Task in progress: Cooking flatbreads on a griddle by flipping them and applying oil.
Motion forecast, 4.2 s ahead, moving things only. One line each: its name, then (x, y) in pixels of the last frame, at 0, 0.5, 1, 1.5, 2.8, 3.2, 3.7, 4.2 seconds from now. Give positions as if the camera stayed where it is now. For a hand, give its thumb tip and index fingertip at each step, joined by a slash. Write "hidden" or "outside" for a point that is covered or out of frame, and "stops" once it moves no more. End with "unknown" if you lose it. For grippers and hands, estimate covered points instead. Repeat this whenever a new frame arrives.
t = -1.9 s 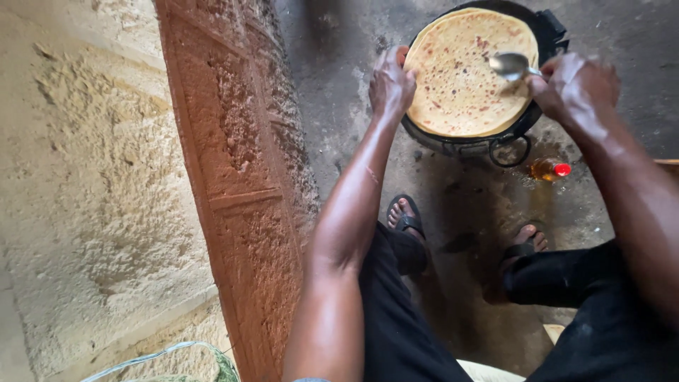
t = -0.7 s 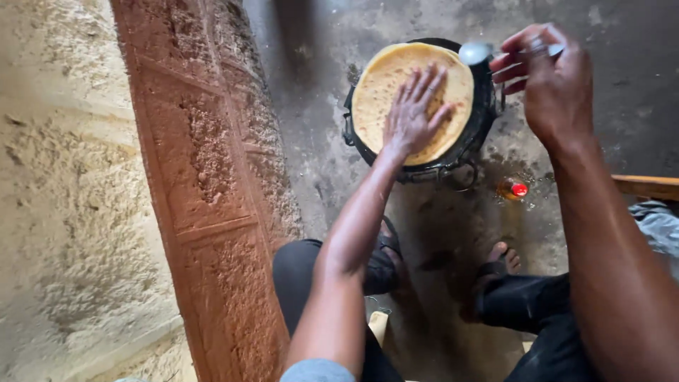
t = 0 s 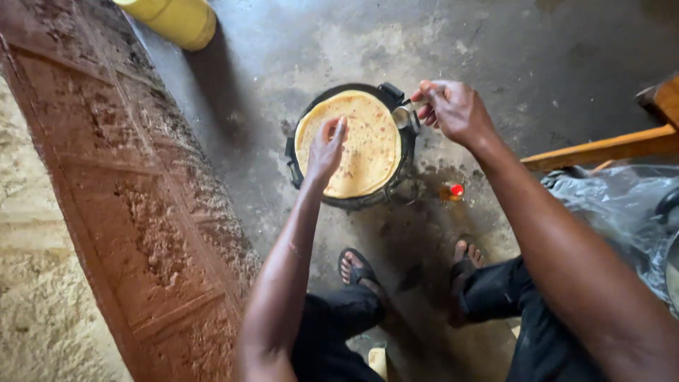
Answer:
metal spoon: (414, 108) (400, 96) hidden hidden hidden hidden hidden hidden
oil bottle with red cap: (452, 192) (452, 192) (452, 192) (443, 178) (411, 144) (420, 103) (445, 83) (420, 99)
golden brown-speckled flatbread: (348, 143) (327, 147) (330, 148) (332, 146) (340, 144) (345, 139) (351, 148) (343, 147)
left hand: (345, 119)/(345, 121) (341, 134)/(343, 129) (340, 139)/(336, 133) (336, 145)/(329, 136) (349, 134)/(359, 120) (374, 124)/(365, 114) (376, 121)/(354, 106) (369, 133)/(361, 111)
right hand: (424, 83)/(416, 102) (426, 56)/(408, 79) (487, 178)/(482, 170) (437, 193)/(446, 174) (426, 156)/(448, 124) (410, 130)/(431, 96) (421, 117)/(436, 78) (396, 134)/(409, 98)

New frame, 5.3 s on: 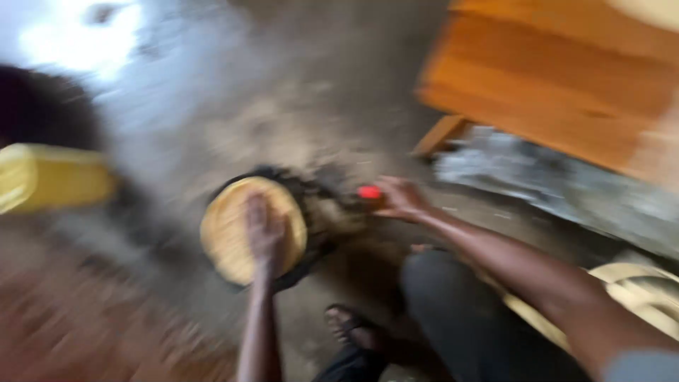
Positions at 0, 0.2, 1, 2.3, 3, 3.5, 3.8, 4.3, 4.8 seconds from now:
metal spoon: hidden hidden hidden (248, 162) (253, 223) (130, 271) (98, 301) (80, 312) (89, 303)
oil bottle with red cap: (371, 197) (376, 203) (374, 219) stops
golden brown-speckled flatbread: (253, 230) (248, 232) (257, 224) (247, 216) (240, 232) (251, 230) (257, 220) stops
left hand: (270, 212)/(248, 195) (261, 204)/(236, 194) (273, 198)/(247, 187) (282, 198)/(257, 179) (278, 233)/(263, 216) (127, 268)/(154, 248) (87, 301)/(113, 274) (68, 316)/(95, 282) (76, 307)/(102, 276)
right hand: (370, 213)/(370, 185) (383, 218)/(376, 193) (416, 207)/(405, 186) (246, 156)/(251, 165) (234, 198)/(250, 214) (237, 217)/(243, 212) (227, 249)/(220, 211) (229, 260)/(221, 226) (248, 268)/(227, 238)

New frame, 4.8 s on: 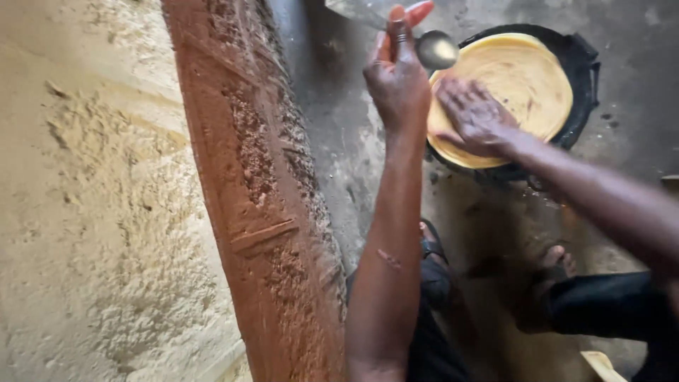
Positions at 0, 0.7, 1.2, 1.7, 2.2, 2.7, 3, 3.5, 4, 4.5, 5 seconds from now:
metal spoon: (395, 28) (381, 40) (375, 41) (369, 47) (367, 38) (377, 36) (371, 43) (506, 54) (654, 65) (648, 68) (633, 66)
golden brown-speckled flatbread: (500, 100) (509, 111) (500, 104) (502, 110) (495, 101) (495, 105) (500, 107) (501, 112) (499, 108) (495, 104) (487, 98)
left hand: (395, 20)/(422, 12) (384, 26)/(411, 18) (377, 23)/(403, 16) (370, 32)/(397, 23) (375, 31)/(395, 19) (377, 25)/(405, 15) (374, 29)/(401, 21) (492, 86)/(506, 92) (547, 118)/(553, 84) (524, 123)/(529, 83) (528, 97)/(510, 65)
right hand: (438, 134)/(441, 92) (446, 114)/(453, 78) (437, 102)/(453, 66) (433, 105)/(454, 72) (431, 110)/(451, 71) (424, 123)/(438, 83) (449, 103)/(462, 64) (552, 83)/(533, 70) outside/(651, 56) (677, 37)/(638, 58) (654, 48)/(623, 58)

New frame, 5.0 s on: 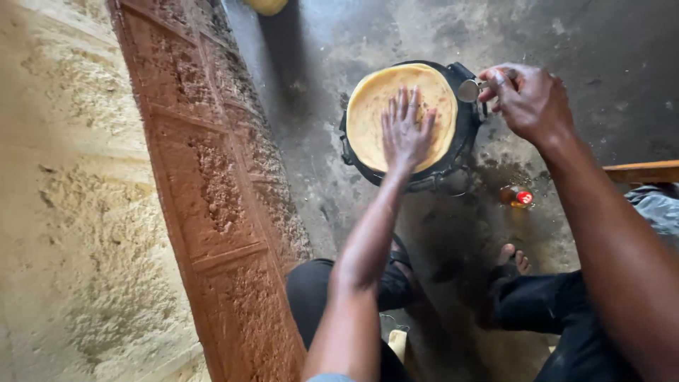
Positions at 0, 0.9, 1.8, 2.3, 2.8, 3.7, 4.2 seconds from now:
metal spoon: (486, 86) (451, 80) (492, 48) (485, 74) (482, 81) (427, 107) (442, 97)
golden brown-speckled flatbread: (402, 119) (377, 124) (410, 116) (403, 114) (394, 115) (372, 131) (389, 128)
pale round flatbread: hidden hidden hidden hidden hidden (385, 128) (427, 121)
left hand: (435, 114)/(419, 88) (366, 117)/(368, 113) (437, 103)/(420, 74) (427, 123)/(417, 89) (426, 111)/(406, 89) (366, 123)/(368, 124) (397, 109)/(400, 106)
right hand: (492, 71)/(480, 80) (473, 59)/(451, 76) (518, 24)/(491, 46) (501, 43)/(481, 64) (492, 66)/(478, 79) (435, 89)/(421, 101) (462, 75)/(445, 89)

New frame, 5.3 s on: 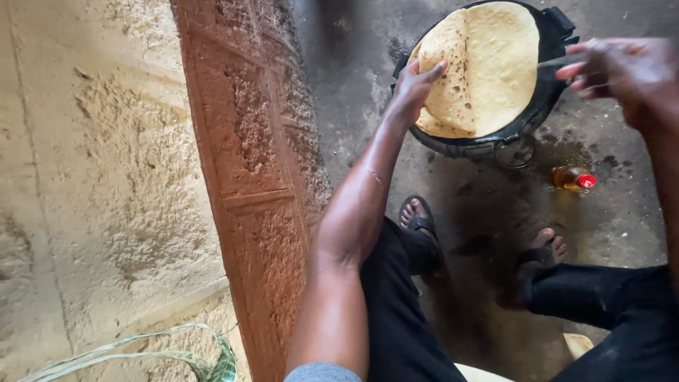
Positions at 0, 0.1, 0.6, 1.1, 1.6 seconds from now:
metal spoon: (560, 62) (543, 74) (518, 68) (495, 93) (542, 74)
golden brown-speckled flatbread: (443, 76) (441, 75) (376, 83) (351, 107) (467, 57)
pale round flatbread: (496, 70) (496, 69) (471, 64) (473, 77) (487, 113)
left hand: (446, 63)/(446, 57) (443, 63)/(442, 57) (358, 83)/(370, 66) (332, 96)/(343, 82) (449, 109)/(472, 83)
right hand: (588, 44)/(570, 53) (559, 70)/(551, 72) (513, 67)/(515, 71) (544, 111)/(519, 94) (566, 80)/(557, 84)

